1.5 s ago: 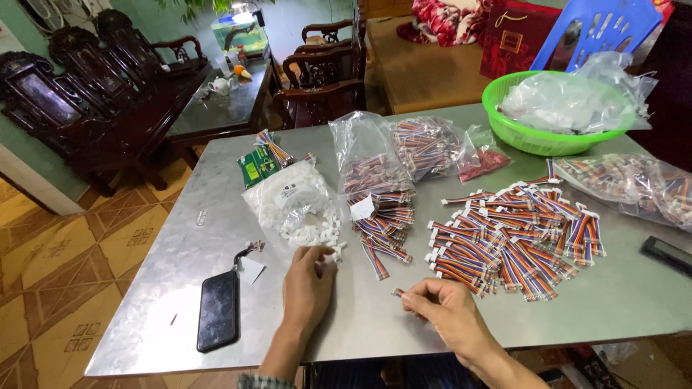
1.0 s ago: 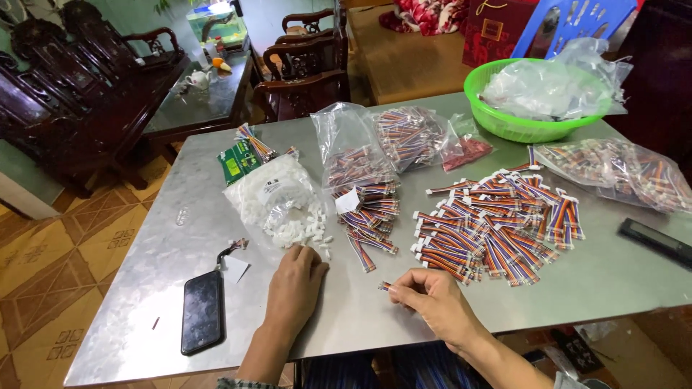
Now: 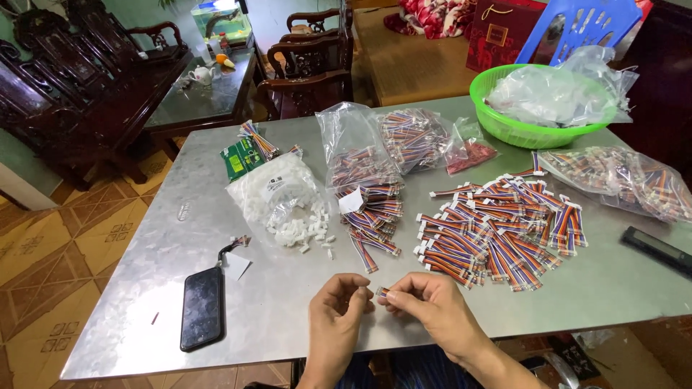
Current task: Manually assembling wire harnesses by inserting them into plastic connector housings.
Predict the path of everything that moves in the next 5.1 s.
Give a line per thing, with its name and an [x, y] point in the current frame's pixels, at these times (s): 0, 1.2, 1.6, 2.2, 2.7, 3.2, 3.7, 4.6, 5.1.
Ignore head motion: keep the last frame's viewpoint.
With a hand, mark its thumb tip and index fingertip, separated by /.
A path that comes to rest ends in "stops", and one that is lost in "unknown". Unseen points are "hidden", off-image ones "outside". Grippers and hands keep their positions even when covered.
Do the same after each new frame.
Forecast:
multicolored ribbon wire: [387, 294] [390, 297] [391, 301] [388, 302] [392, 302] [388, 302] [386, 302] [389, 297] [428, 270]
small white connector housing: [368, 293] [378, 294] [379, 298] [378, 301] [382, 300] [378, 301] [382, 299] [384, 294] [415, 262]
left hand: [364, 289]/[368, 283] [375, 292]/[379, 285] [377, 296]/[382, 289] [375, 302]/[381, 295] [378, 299]/[383, 293] [374, 298]/[379, 293] [379, 294]/[382, 310] [379, 290]/[381, 306] [362, 261]/[346, 260]
right hand: [387, 295]/[383, 300] [389, 295]/[386, 303] [390, 296]/[393, 311] [387, 302]/[386, 311] [385, 308]/[388, 315] [383, 306]/[382, 316] [383, 305]/[385, 318] [382, 303]/[382, 312] [411, 276]/[409, 259]

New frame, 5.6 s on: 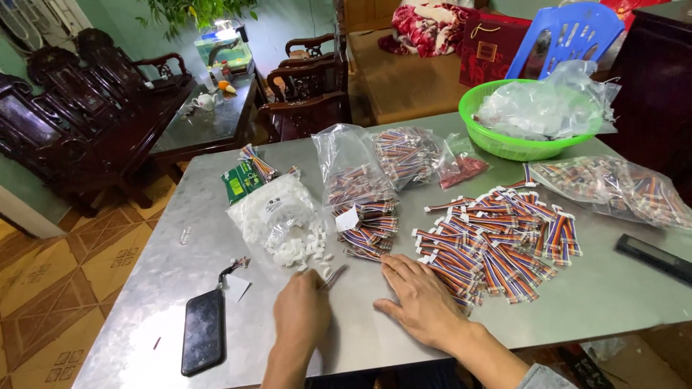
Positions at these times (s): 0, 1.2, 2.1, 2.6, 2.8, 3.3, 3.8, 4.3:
multicolored ribbon wire: [333, 278] [386, 317] [395, 351] [381, 320] [380, 315] [392, 306] [385, 314] [386, 316]
left hand: [313, 293]/[322, 293] [387, 344]/[369, 302] [388, 322]/[381, 328] [378, 309]/[374, 319] [375, 305]/[371, 320] [329, 273]/[327, 273] [371, 307]/[375, 299] [372, 310]/[378, 303]
right hand: [376, 302]/[381, 263] [377, 311]/[382, 319] [379, 331]/[390, 345] [376, 321]/[382, 336] [378, 315]/[376, 326] [393, 308]/[395, 319] [387, 315]/[383, 323] [387, 316]/[385, 324]

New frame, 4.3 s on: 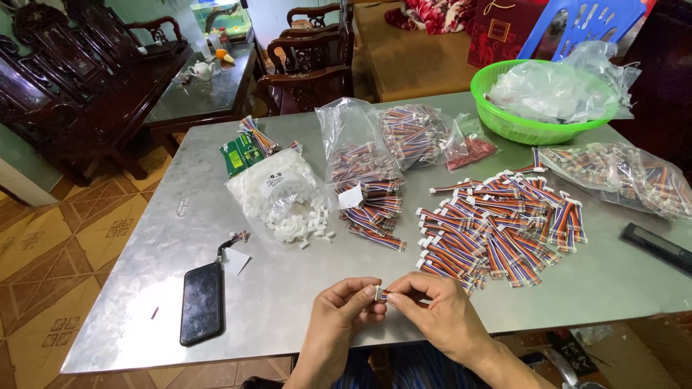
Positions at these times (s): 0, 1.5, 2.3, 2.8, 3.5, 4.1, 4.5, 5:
multicolored ribbon wire: [389, 296] [391, 302] [388, 300] [384, 301] [383, 299] [441, 262] [443, 260] [453, 267]
small white connector housing: [377, 293] [382, 300] [379, 298] [379, 299] [378, 299] [424, 253] stops
left hand: [374, 289]/[380, 283] [380, 296]/[384, 293] [376, 294]/[381, 290] [377, 292]/[379, 309] [374, 287]/[377, 303] [407, 275]/[396, 260] [352, 268]/[352, 257] [356, 278]/[356, 251]
right hand: [390, 296]/[387, 303] [388, 301]/[390, 312] [382, 304]/[385, 313] [381, 305]/[383, 317] [379, 303]/[383, 313] [434, 266]/[438, 262] [436, 263]/[440, 260] [387, 283]/[384, 266]

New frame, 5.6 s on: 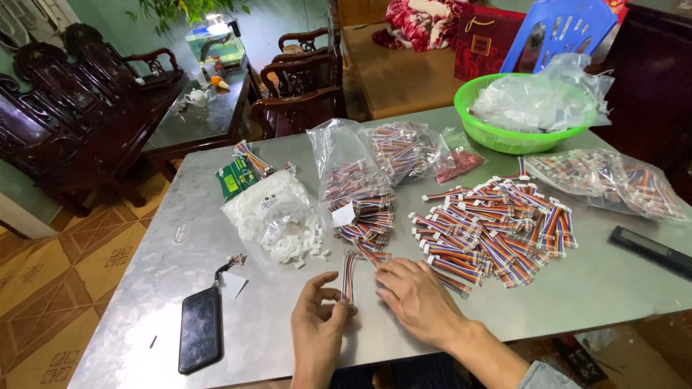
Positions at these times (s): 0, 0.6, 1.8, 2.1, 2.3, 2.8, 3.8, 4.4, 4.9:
multicolored ribbon wire: [348, 279] [375, 302] [393, 344] [377, 310] [389, 294] [385, 298] [383, 306] stops
left hand: [341, 301]/[337, 276] [377, 318]/[357, 287] [383, 311]/[379, 319] [372, 299]/[372, 311] [353, 280]/[344, 266] [322, 270]/[319, 267] [369, 300]/[376, 294] [373, 312]/[379, 301] [373, 311]/[378, 303]
right hand: [380, 292]/[374, 277] [366, 304]/[372, 320] [379, 327]/[388, 339] [377, 309]/[373, 319] [390, 297]/[389, 304] [387, 300]/[387, 310] [383, 306]/[381, 315] [386, 311]/[393, 325] [384, 310]/[380, 319]

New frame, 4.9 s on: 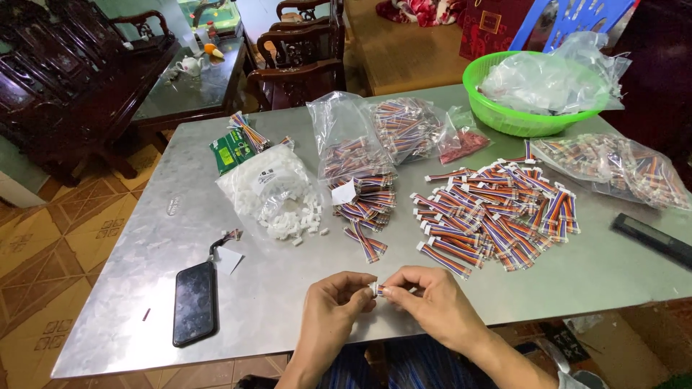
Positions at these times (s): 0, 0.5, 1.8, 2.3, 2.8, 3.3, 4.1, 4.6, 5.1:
multicolored ribbon wire: [385, 290] [386, 290] [374, 292] [437, 250] [438, 258] [448, 260] stops
multicolored ribbon wire: [364, 243] [364, 243] [364, 243] [364, 243] [344, 244] [353, 246] [382, 275] [383, 280] [388, 324]
multicolored ribbon wire: [369, 242] [369, 242] [369, 242] [369, 242] [357, 248] [382, 256] [382, 284] stops
small white connector housing: [374, 289] [375, 287] [371, 290] [418, 243] [423, 249] stops
left hand: [372, 290]/[377, 283] [372, 287]/[378, 280] [369, 284]/[369, 296] [381, 251]/[352, 254] [334, 258]/[338, 254] [340, 263]/[335, 255] [381, 299]/[361, 281] [380, 305]/[361, 279] [382, 294]/[379, 297]
right hand: [383, 290]/[379, 298] [379, 294]/[383, 303] [371, 296]/[374, 305] [421, 250]/[418, 250] [421, 260]/[422, 243] [386, 284]/[374, 272] [371, 292]/[377, 297] [371, 295]/[374, 301] [374, 302]/[376, 314]

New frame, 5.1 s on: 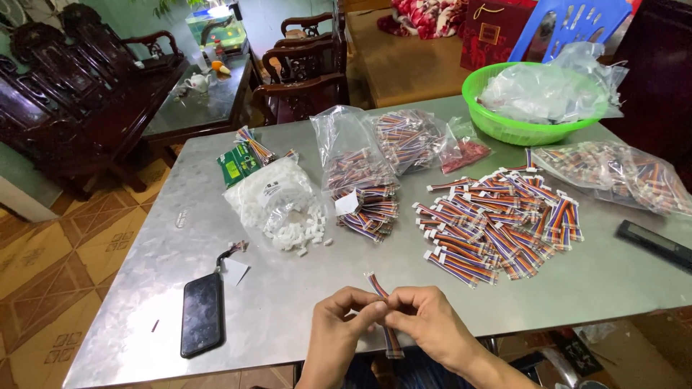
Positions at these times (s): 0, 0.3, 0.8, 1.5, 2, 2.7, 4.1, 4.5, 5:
multicolored ribbon wire: [390, 334] [398, 339] [393, 282] [393, 287] [383, 296] stops
left hand: [385, 305]/[383, 308] [388, 305]/[384, 312] [369, 272]/[358, 259] [348, 275]/[352, 270] [369, 291]/[375, 283] [373, 297]/[382, 289] stops
right hand: [377, 313]/[379, 325] [382, 317]/[388, 328] [395, 286]/[394, 289] [393, 287]/[393, 298] [385, 298]/[380, 302] [386, 298]/[390, 312] [384, 298]/[383, 307] stops

